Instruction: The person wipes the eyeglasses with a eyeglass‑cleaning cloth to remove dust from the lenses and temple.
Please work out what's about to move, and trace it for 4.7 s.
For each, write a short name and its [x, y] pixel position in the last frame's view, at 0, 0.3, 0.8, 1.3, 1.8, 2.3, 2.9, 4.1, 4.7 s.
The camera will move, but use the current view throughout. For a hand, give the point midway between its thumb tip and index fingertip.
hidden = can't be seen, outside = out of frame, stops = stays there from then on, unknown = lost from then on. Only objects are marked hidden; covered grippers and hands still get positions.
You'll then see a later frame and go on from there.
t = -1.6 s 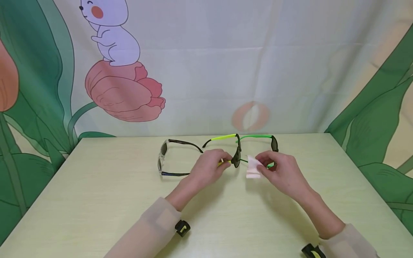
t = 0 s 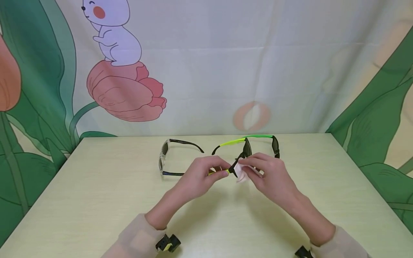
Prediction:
pale pink cleaning cloth: [241, 171] [245, 167] [240, 170] [238, 171] [245, 165] [242, 167] [236, 173] [251, 162] [253, 160]
right hand: [233, 163] [236, 160] [232, 164] [230, 165] [236, 160] [234, 161] [229, 167] [243, 156] [244, 154]

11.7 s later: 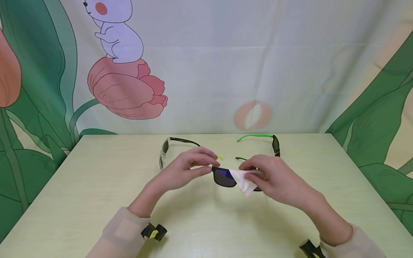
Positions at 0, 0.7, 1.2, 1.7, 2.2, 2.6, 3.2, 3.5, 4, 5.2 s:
black sunglasses with neon yellow temples: [239, 174] [239, 170] [239, 169] [237, 169] [237, 167] [239, 167] [248, 170] [250, 173] [249, 177] [242, 184]
pale pink cleaning cloth: [244, 181] [241, 175] [237, 173] [233, 171] [235, 167] [234, 170] [232, 175] [231, 178] [236, 175] [229, 183]
left hand: [209, 163] [207, 156] [208, 157] [208, 161] [209, 162] [209, 165] [215, 169] [219, 170] [219, 172] [212, 178]
right hand: [234, 171] [234, 167] [233, 168] [232, 168] [234, 167] [231, 167] [227, 169] [223, 170] [226, 167] [224, 176]

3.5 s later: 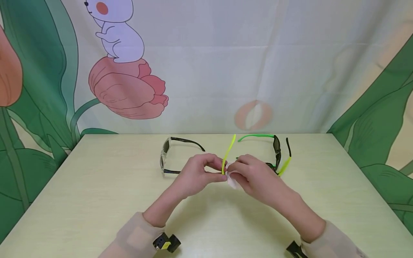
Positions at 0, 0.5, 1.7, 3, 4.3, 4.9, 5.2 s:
black sunglasses with neon yellow temples: [250, 173] [250, 177] [243, 184] [240, 193] [243, 194] [244, 192] [244, 191]
pale pink cleaning cloth: [232, 178] [237, 176] [229, 183] [225, 195] [224, 203] [229, 191] [227, 194]
left hand: [219, 170] [219, 173] [213, 178] [209, 186] [212, 187] stops
right hand: [223, 170] [227, 167] [224, 176] [221, 186] [216, 188] [223, 183] [220, 183]

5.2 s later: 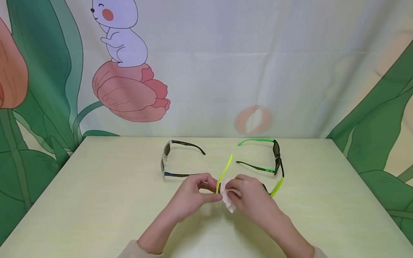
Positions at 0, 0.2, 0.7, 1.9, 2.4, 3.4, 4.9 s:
black sunglasses with neon yellow temples: [244, 194] [244, 192] [243, 189] [241, 188] [241, 188] [234, 178] [234, 181]
pale pink cleaning cloth: [227, 197] [226, 197] [229, 189] [226, 189] [225, 191] [237, 177] [242, 180]
left hand: [214, 187] [214, 186] [214, 183] [214, 179] [214, 177] [209, 171] [210, 171]
right hand: [220, 186] [218, 185] [223, 180] [220, 179] [217, 179] [231, 168] [238, 173]

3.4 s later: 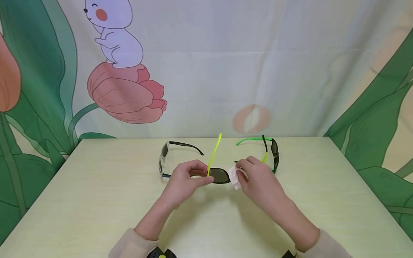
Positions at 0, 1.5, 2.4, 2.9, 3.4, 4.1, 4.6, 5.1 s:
black sunglasses with neon yellow temples: [232, 178] [233, 181] [232, 184] [232, 187] [229, 184] [224, 185] [221, 187] [216, 183]
pale pink cleaning cloth: [236, 177] [241, 180] [241, 185] [241, 188] [241, 190] [245, 182] [242, 190] [237, 195]
left hand: [207, 172] [209, 172] [209, 171] [209, 172] [206, 170] [200, 168] [197, 167] [198, 159]
right hand: [230, 168] [237, 173] [238, 178] [237, 178] [235, 179] [247, 174] [243, 180] [237, 184]

